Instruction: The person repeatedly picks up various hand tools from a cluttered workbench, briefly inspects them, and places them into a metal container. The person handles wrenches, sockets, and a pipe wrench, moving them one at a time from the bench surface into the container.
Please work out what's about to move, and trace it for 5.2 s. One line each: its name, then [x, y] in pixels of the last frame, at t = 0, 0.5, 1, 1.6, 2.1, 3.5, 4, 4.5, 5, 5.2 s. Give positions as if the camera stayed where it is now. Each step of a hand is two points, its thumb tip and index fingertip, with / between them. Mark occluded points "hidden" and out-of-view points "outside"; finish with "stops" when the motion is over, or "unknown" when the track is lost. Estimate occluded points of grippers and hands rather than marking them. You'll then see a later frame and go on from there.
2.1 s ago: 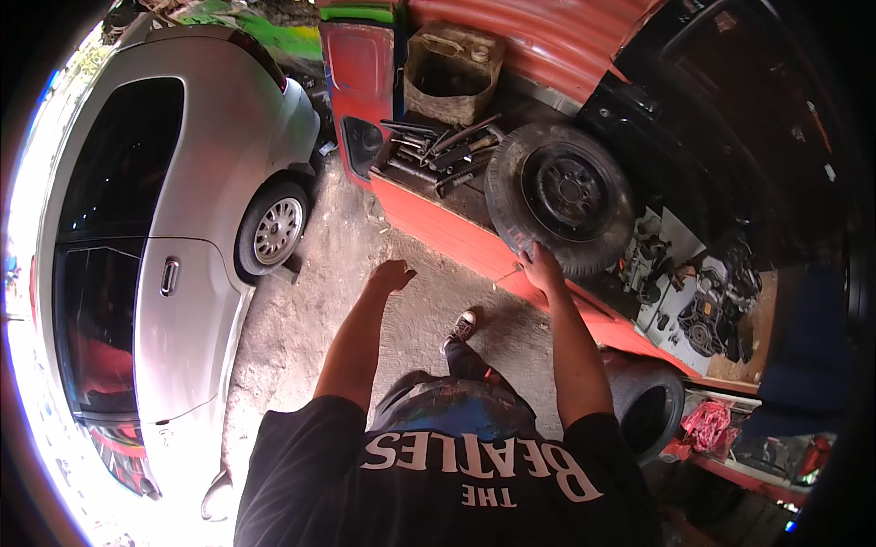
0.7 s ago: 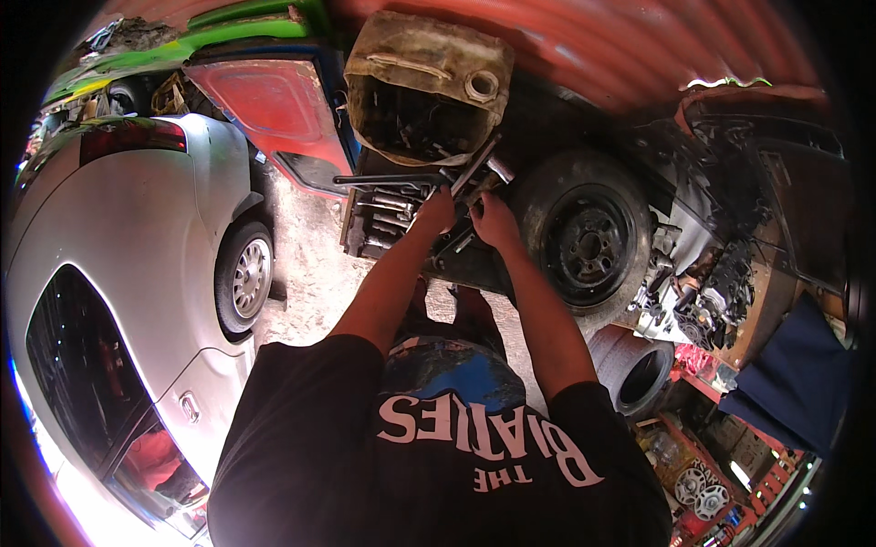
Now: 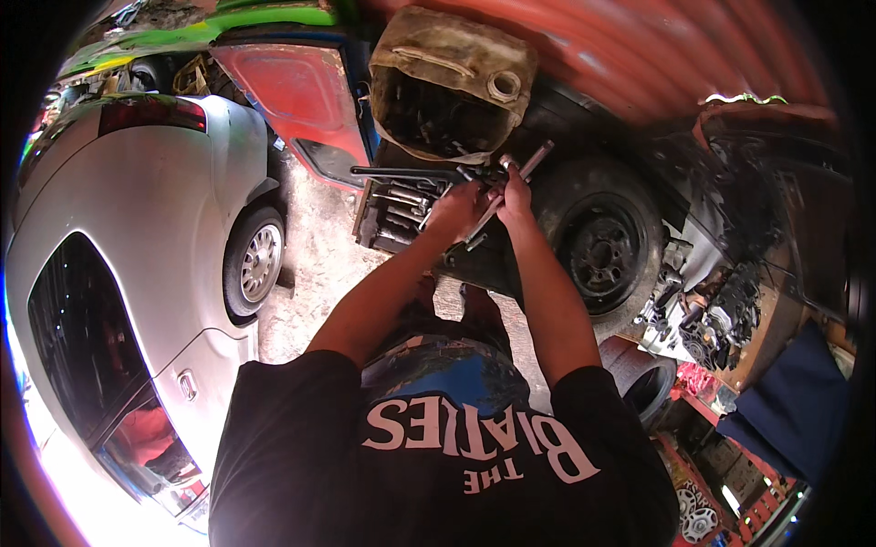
cut-open dirty jerrycan container: [450, 85] [453, 77] [446, 91] [447, 74] [446, 72] [450, 73] [450, 65] [449, 73] stops
long thick steel pipe: [511, 191] [506, 195] [507, 220] [513, 236] [518, 237] hidden hidden [440, 95] stops
left hand: [487, 206]/[478, 191] [446, 160]/[449, 151] [451, 175]/[452, 166] [439, 148]/[451, 136] [447, 121]/[453, 114] [442, 157]/[430, 143] [440, 154]/[427, 136] [437, 152]/[423, 131] [404, 210]/[408, 192] [422, 207]/[424, 193]
right hand: [509, 161]/[503, 170] [506, 168]/[508, 178] [507, 200]/[505, 202] [507, 225]/[506, 225] [515, 232]/[513, 233] [458, 69]/[465, 54] [457, 67]/[463, 52] [489, 155]/[484, 142] [493, 250]/[492, 236] [487, 253]/[488, 237]

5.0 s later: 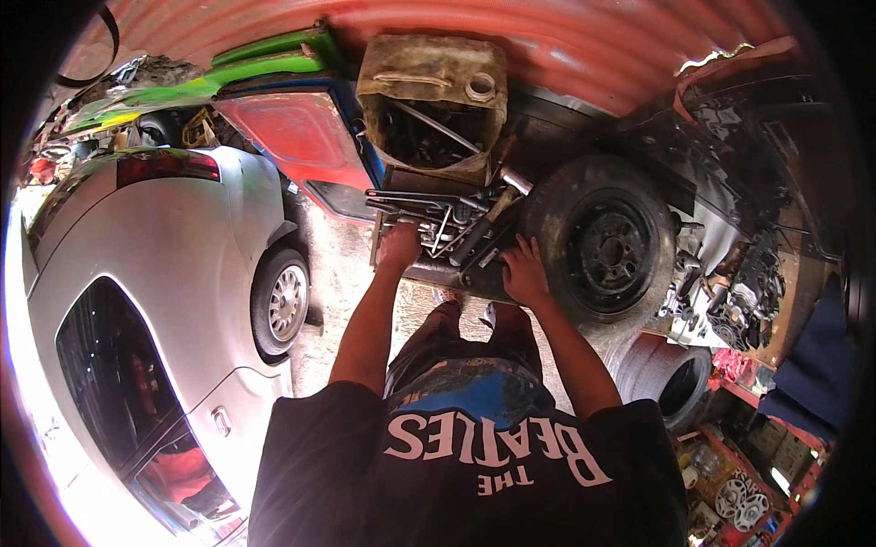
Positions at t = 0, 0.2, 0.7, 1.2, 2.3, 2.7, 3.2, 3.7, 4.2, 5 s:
thin steel wrench bar: [442, 227] [442, 227] [455, 206] [473, 215] [473, 177] [435, 121] [428, 118] [421, 116] hidden hidden
left hand: [417, 241]/[418, 223] [434, 236]/[434, 223] [461, 212]/[453, 209] [472, 204]/[474, 199] [433, 164]/[425, 153] [438, 182]/[426, 172] [440, 183]/[428, 175] [440, 181]/[428, 172] [440, 179]/[427, 168] [458, 292]/[462, 285]
right hand: [507, 269]/[504, 255] [502, 272]/[501, 256] [490, 253]/[494, 239] [478, 222]/[471, 228] [486, 182]/[480, 193] [454, 136]/[457, 133] [440, 116]/[436, 95] [437, 127]/[435, 113] [509, 233]/[508, 225] [517, 275]/[513, 262]

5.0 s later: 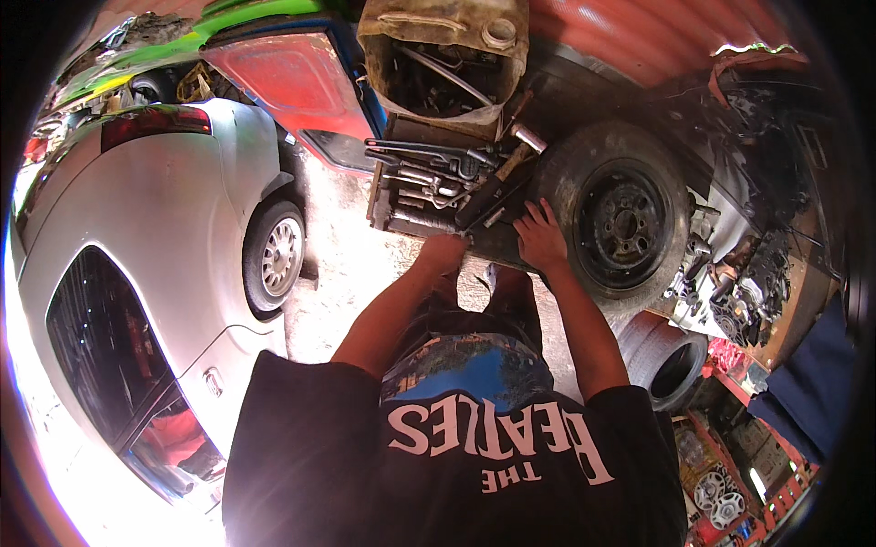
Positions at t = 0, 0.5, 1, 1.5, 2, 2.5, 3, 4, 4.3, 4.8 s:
small metal socket adapter: [465, 237] hidden hidden hidden [464, 238] [459, 235] [472, 217] [478, 219] [480, 213] [476, 203]
left hand: [458, 251]/[462, 244] [473, 246]/[473, 239] [481, 246]/[482, 237] [489, 232]/[484, 228] [471, 242]/[467, 239] [468, 239]/[468, 230] [464, 209]/[466, 199] [470, 217]/[471, 208] [472, 213]/[469, 202] [465, 206]/[464, 197]
right hand: [522, 237]/[518, 223] [520, 235]/[517, 225] [523, 237]/[518, 224] [497, 233]/[494, 218] [472, 217]/[483, 207] [487, 224]/[495, 214] [477, 228]/[484, 216] [490, 220]/[487, 216] [488, 218]/[487, 211] [484, 207]/[483, 199]

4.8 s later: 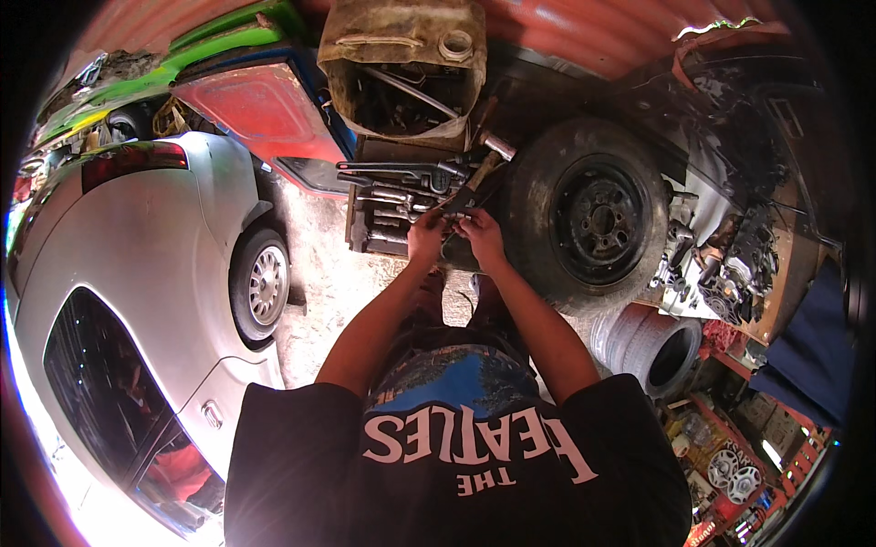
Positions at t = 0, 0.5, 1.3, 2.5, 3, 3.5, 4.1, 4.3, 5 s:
hammer with black grip: [472, 185] [472, 185] [472, 185] [472, 185] [472, 185] [488, 176] [496, 133] [497, 144] [492, 147]
left hand: [442, 220]/[441, 211] [442, 216]/[440, 205] [433, 240]/[415, 190] [427, 240]/[414, 189] [414, 244]/[410, 228] [471, 213]/[451, 204] [479, 169]/[461, 155] [477, 176]/[464, 159] [421, 233]/[420, 223]
right hand: [462, 219]/[460, 212] [446, 211]/[446, 204] [418, 111]/[415, 106] [437, 125]/[437, 120] [476, 269]/[477, 260] [475, 269]/[478, 262] [470, 270]/[472, 262] [469, 272]/[472, 266] [464, 229]/[488, 218]

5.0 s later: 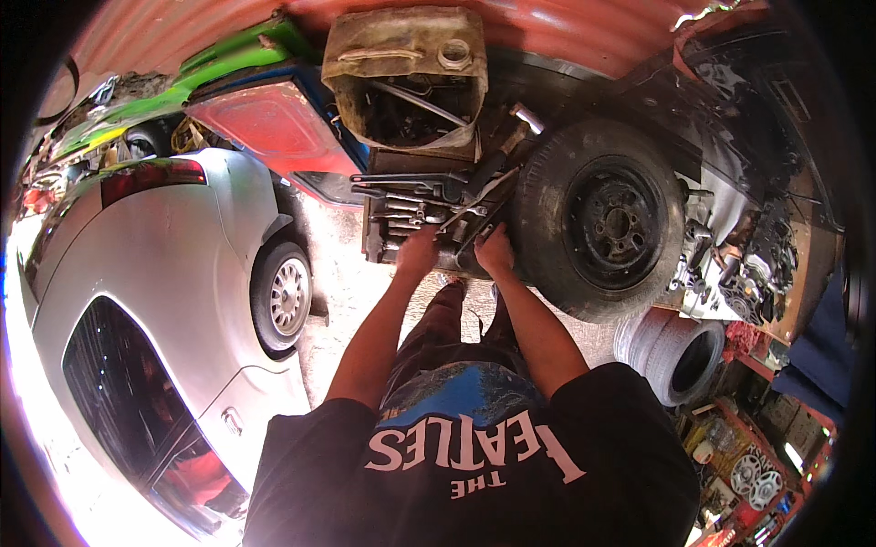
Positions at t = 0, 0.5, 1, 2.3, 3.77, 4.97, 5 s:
long chrome socket: [486, 231] [490, 241] [494, 238] [496, 210] [480, 226] stops
short metal socket: hidden hidden [460, 238] [463, 234] [446, 223] [455, 208] [455, 206]
left hand: [435, 243]/[434, 233] [457, 234]/[453, 227] [463, 241]/[458, 223] [456, 244]/[458, 221] [444, 223]/[441, 211] [460, 212]/[451, 194] [460, 211]/[451, 193]
right hand: [479, 237]/[502, 226] [483, 251]/[498, 235] [489, 246]/[503, 227] [493, 220]/[496, 210] [479, 229]/[488, 216] [473, 220]/[482, 218] [473, 219]/[481, 217]

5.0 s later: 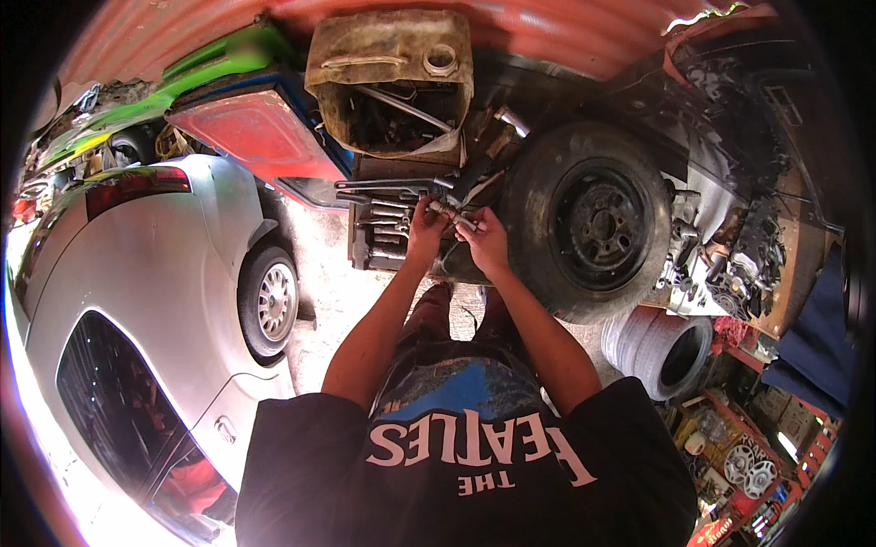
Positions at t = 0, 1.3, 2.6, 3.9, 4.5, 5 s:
short metal socket: [441, 208] hidden [392, 132] hidden hidden hidden
left hand: [446, 213]/[437, 194] [401, 142]/[391, 128] [388, 142]/[382, 127] [391, 163]/[376, 150] [389, 158]/[375, 143] [398, 208]/[392, 176]
right hand: [459, 221]/[467, 218] [396, 116]/[411, 115] [391, 101]/[399, 106] [390, 107]/[390, 93] [431, 152]/[428, 142] [492, 257]/[485, 247]

